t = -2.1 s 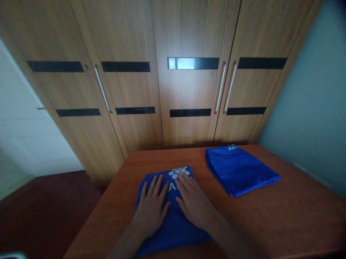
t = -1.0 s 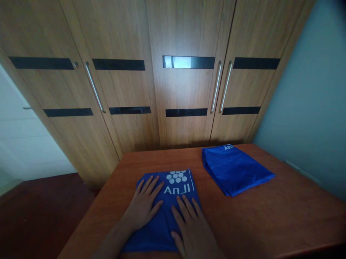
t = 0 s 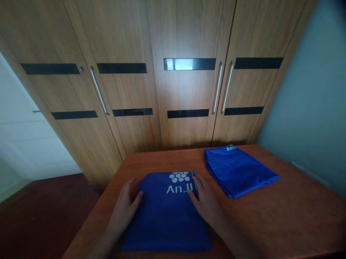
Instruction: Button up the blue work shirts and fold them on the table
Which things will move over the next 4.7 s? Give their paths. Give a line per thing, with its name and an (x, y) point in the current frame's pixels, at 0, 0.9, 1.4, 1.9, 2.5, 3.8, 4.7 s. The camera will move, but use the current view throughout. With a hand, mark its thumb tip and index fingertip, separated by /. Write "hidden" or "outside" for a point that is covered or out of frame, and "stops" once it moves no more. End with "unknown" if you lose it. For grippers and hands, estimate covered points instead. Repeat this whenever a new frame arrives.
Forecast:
blue work shirt with white logo and reflective stripe: (167, 211) (169, 214) (224, 173) (237, 170) (234, 166) (239, 162) (239, 162)
left hand: (141, 189)/(137, 177) (144, 203)/(151, 196) (200, 177)/(198, 165) (228, 176)/(221, 167) (214, 173)/(211, 167) (183, 177)/(181, 168) (181, 185)/(187, 176)
right hand: (190, 190)/(192, 177) (196, 206)/(201, 183) (239, 162)/(239, 145) (248, 161)/(248, 152) (248, 161)/(250, 154) (191, 171)/(191, 161) (180, 178)/(178, 185)

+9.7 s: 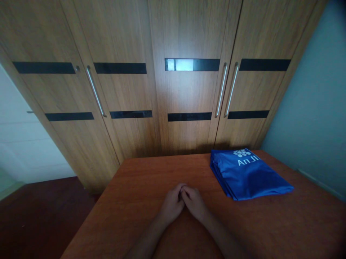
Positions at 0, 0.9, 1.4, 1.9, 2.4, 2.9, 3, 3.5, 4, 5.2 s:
blue work shirt with white logo and reflective stripe: (249, 174) (249, 174) (249, 174) (249, 174) (249, 174) (249, 174) (249, 174) (249, 174) (249, 174) (242, 175)
left hand: (182, 199)/(190, 189) (182, 199)/(189, 188) (182, 199)/(190, 189) (182, 199)/(190, 189) (183, 199)/(190, 188) (182, 199)/(190, 188) (182, 199)/(189, 188) (183, 199)/(190, 189) (182, 199)/(189, 188) (184, 190)/(184, 183)
right hand: (182, 190)/(181, 199) (182, 190)/(182, 199) (182, 190)/(181, 199) (182, 190)/(181, 200) (182, 190)/(181, 199) (182, 190)/(180, 199) (182, 190)/(180, 199) (182, 190)/(181, 199) (182, 190)/(181, 199) (259, 164)/(258, 166)

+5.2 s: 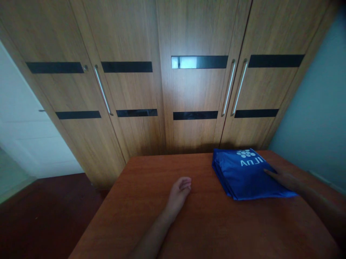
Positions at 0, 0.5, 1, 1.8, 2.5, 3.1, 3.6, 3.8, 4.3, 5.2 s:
blue work shirt with white logo and reflective stripe: (250, 175) (218, 183) (210, 192) (210, 197) (212, 196) (211, 193) (204, 200) (202, 201) (200, 196) (201, 195)
folded blue work shirt with white logo: hidden (214, 192) (204, 204) hidden hidden hidden hidden hidden (210, 216) (210, 216)
left hand: (191, 188)/(191, 181) (179, 182)/(178, 177) (177, 180)/(177, 182) (175, 180)/(174, 179) (187, 185)/(189, 175) (174, 178)/(173, 174) (190, 187)/(188, 188) (194, 192)/(194, 181) (187, 189)/(191, 174) (195, 191)/(192, 176)
right hand: (269, 164)/(267, 166) (235, 175)/(234, 169) (228, 180)/(227, 173) (179, 199)/(186, 184) (183, 191)/(190, 180) (193, 188)/(190, 185) (196, 185)/(193, 181) (194, 186)/(192, 181) (198, 182)/(194, 178) (203, 183)/(201, 176)

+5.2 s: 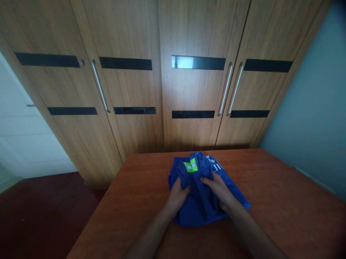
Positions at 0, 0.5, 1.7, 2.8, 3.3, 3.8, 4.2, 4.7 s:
blue work shirt with white logo and reflective stripe: (199, 189) (203, 170) (194, 191) (193, 183) (192, 188) (191, 187) (191, 188) (191, 182)
left hand: (193, 185)/(190, 172) (161, 165)/(159, 158) (147, 182)/(146, 173) (170, 154)/(166, 143) (165, 174)/(167, 171) unknown

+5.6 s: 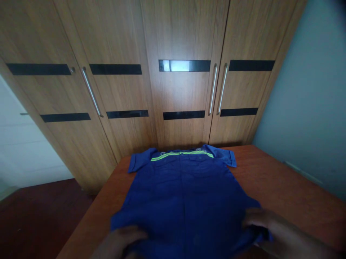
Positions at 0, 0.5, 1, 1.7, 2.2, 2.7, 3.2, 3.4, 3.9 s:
blue work shirt with white logo and reflective stripe: (184, 198) (183, 198) (182, 199) (184, 182) (185, 186) stops

